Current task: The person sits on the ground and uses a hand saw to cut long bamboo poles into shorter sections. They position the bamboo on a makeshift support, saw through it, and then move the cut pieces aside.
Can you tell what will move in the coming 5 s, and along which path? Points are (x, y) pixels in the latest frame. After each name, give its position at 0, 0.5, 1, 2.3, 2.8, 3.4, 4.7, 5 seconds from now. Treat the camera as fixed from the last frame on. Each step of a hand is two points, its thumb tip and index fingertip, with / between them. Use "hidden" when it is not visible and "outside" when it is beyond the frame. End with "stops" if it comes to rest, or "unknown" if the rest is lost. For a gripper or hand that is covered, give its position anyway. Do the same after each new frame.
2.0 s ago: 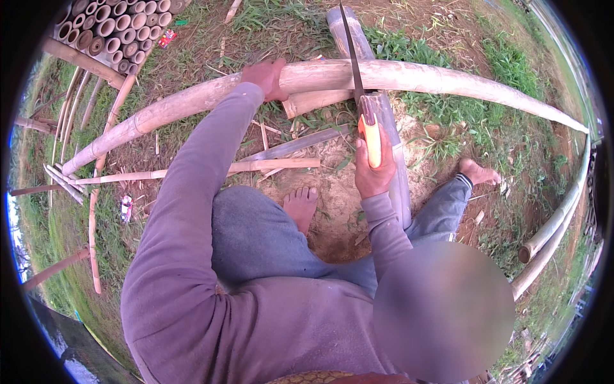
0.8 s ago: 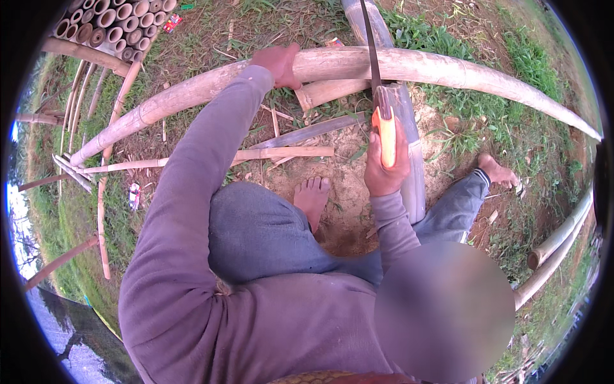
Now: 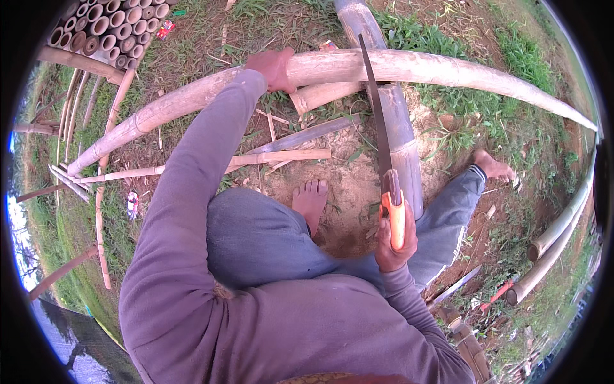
hand saw with orange handle: (387, 165) (385, 155) (377, 80) (379, 86) (379, 86) (379, 86) (379, 86) (292, 135)
long pale bamboo pole: (341, 66) (341, 65) (342, 65) (338, 67) (340, 66) (355, 69) (318, 60) (332, 60)
thick grey bamboo log: (398, 123) (398, 123) (398, 123) (396, 108) (409, 105) (428, 128) (421, 115) (421, 115)
left hand: (289, 91)/(285, 62) (288, 92)/(284, 61) (290, 88)/(287, 59) (201, 94)/(219, 73) (196, 95)/(213, 78) (192, 97)/(209, 80) (232, 93)/(245, 96) (275, 62)/(271, 59)
right hand: (383, 211)/(404, 190) (382, 200)/(403, 178) (375, 136)/(401, 112) (370, 101)/(407, 84) (386, 102)/(420, 87) (414, 105)/(450, 94) (396, 87)/(408, 69) (339, 146)/(352, 125)

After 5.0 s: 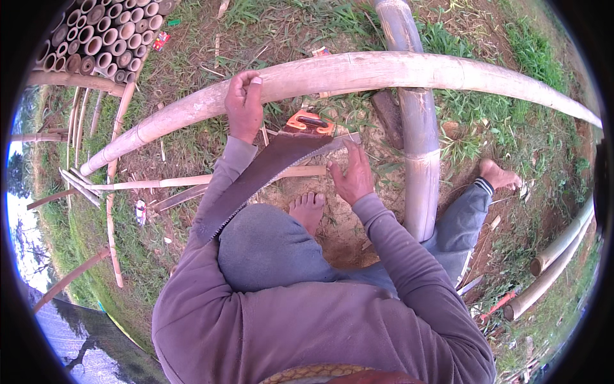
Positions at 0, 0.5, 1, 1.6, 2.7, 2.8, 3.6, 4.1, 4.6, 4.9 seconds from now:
hand saw with orange handle: (283, 156) (292, 156) (329, 108) (399, 101) (454, 160) (455, 163) (383, 134) (384, 208) (339, 217) (327, 174)
long pale bamboo pole: (321, 75) (347, 70) (347, 70) (347, 70) (355, 69) (360, 69) (343, 67) stops
left hand: (262, 80)/(259, 76) (287, 143)/(292, 131) (301, 100)/(321, 114) (369, 95)/(362, 76) (312, 94)/(311, 56) (312, 95)/(310, 56) (297, 95)/(288, 61) stops
right hand: (333, 162)/(347, 140) (347, 175)/(358, 152) (375, 168)/(384, 158) (388, 172)/(401, 162) (413, 204)/(424, 199) (413, 207)/(425, 200) (378, 194)/(402, 173) (370, 271)/(387, 259) (362, 269)/(352, 256) (339, 222)/(341, 194)

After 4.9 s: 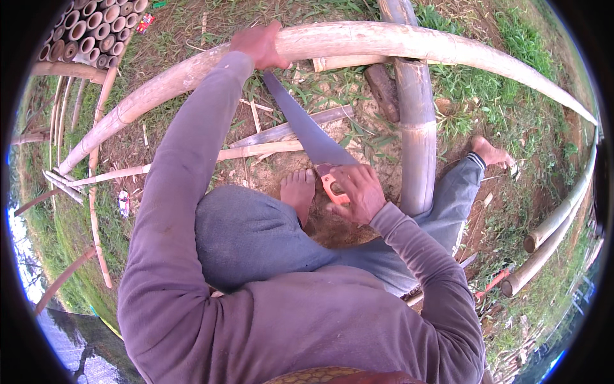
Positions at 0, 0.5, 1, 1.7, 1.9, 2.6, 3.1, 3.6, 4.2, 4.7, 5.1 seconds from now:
hand saw with orange handle: (319, 149) (327, 158) (327, 158) (327, 158) (327, 158) (327, 158) (327, 158) (320, 150) (396, 242) (374, 109) (375, 136)
long pale bamboo pole: (336, 39) (325, 41) (328, 48) (367, 49) (367, 49) (367, 49) (367, 49) (345, 55) (330, 55) (324, 56) (323, 56)
thick grey bamboo log: (416, 104) (416, 104) (416, 104) (418, 113) (416, 116) (409, 122) (410, 124) (417, 115) stops
dark wooden block: (383, 92) (386, 78) (368, 93) (378, 106) (383, 110) (382, 104) (393, 109) (385, 101) stops
left hand: (283, 65)/(275, 31) (293, 66)/(281, 40) (285, 77)/(274, 48) (330, 131)/(352, 99) (360, 127)/(370, 91) (370, 119)/(367, 91) (386, 110)/(384, 84) (278, 90)/(292, 46) (261, 92)/(254, 48) (238, 98)/(232, 54) (236, 96)/(231, 54)
right hand: (335, 198)/(335, 167) (373, 82)/(381, 60) (371, 112)/(355, 98) (403, 137)/(438, 122) (415, 137)/(422, 134) (424, 143)/(407, 146) (426, 143)/(410, 148) (338, 204)/(337, 193) (391, 274)/(404, 259) (375, 165)/(391, 145) (375, 191)/(394, 170)

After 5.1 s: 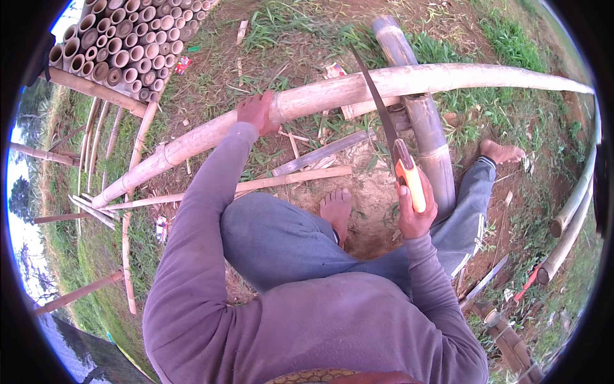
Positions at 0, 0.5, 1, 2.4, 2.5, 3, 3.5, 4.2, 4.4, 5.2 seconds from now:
hand saw with orange handle: (396, 144) (390, 123) (373, 101) (400, 169) (385, 102) (390, 122) (397, 150) (378, 80) (394, 151) (390, 129)
right hand: (403, 188)/(416, 168) (397, 161)/(410, 143) (381, 132)/(394, 115) (403, 212)/(415, 192) (391, 138)/(401, 123) (399, 162)/(407, 146) (405, 191)/(414, 174) (382, 110)/(391, 96) (396, 198)/(412, 176) (392, 169)/(407, 150)

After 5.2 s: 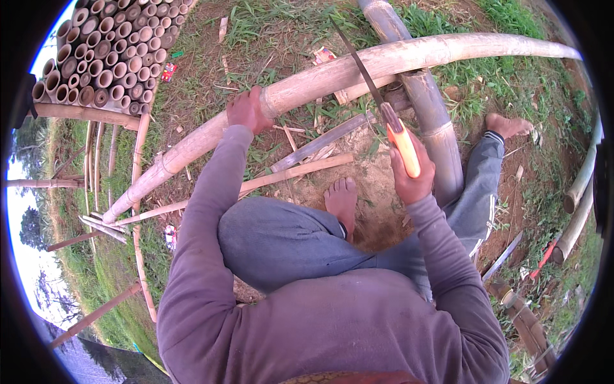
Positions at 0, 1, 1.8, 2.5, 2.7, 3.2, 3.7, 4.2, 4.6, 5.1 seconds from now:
hand saw with orange handle: (385, 109) (365, 67) (365, 71) (399, 133) (367, 61) (386, 111) (384, 102) (401, 121) (400, 138) (413, 160)
left hand: (270, 125)/(257, 89) (289, 114)/(276, 83) (288, 113)/(275, 85) (288, 115)/(276, 86) (294, 109)/(282, 79) (289, 114)/(279, 83) (289, 116)/(278, 83) (296, 111)/(284, 82) (294, 116)/(282, 90) (295, 123)/(283, 88)
right hand: (391, 153)/(405, 131) (380, 100)/(391, 93) (385, 94)/(390, 92) (416, 176)/(422, 164) (382, 94)/(386, 95) (395, 158)/(402, 160) (396, 149)/(403, 147) (422, 166)/(425, 155) (409, 189)/(414, 181) (418, 212)/(436, 188)

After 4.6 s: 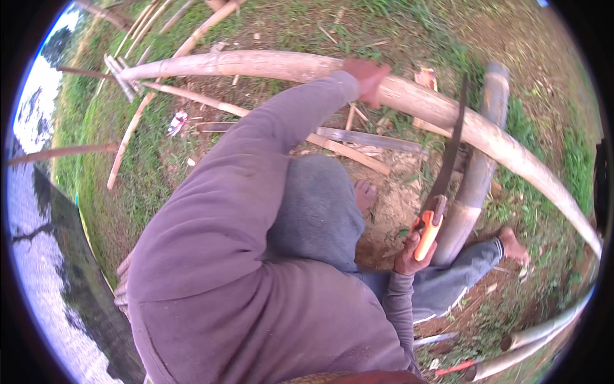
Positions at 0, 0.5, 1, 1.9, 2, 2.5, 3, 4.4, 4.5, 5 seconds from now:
hand saw with orange handle: (438, 194) (439, 219) (454, 185) (435, 213) (451, 175) (440, 207) (439, 220) (467, 126) (450, 181) (462, 137)
left hand: (374, 106)/(381, 78) (372, 113)/(385, 78) (373, 102)/(392, 73) (374, 102)/(388, 75) (378, 103)/(390, 76) (377, 105)/(388, 78) (376, 104)/(393, 75) (376, 103)/(389, 76) stops
right hand: (414, 237)/(421, 233) (411, 261)/(438, 254) (436, 227)/(453, 218) (411, 258)/(434, 246) (432, 217)/(453, 208) (421, 239)/(444, 229) (424, 251)/(442, 241) (453, 164)/(454, 169) (433, 223)/(438, 221) (450, 179)/(453, 179)

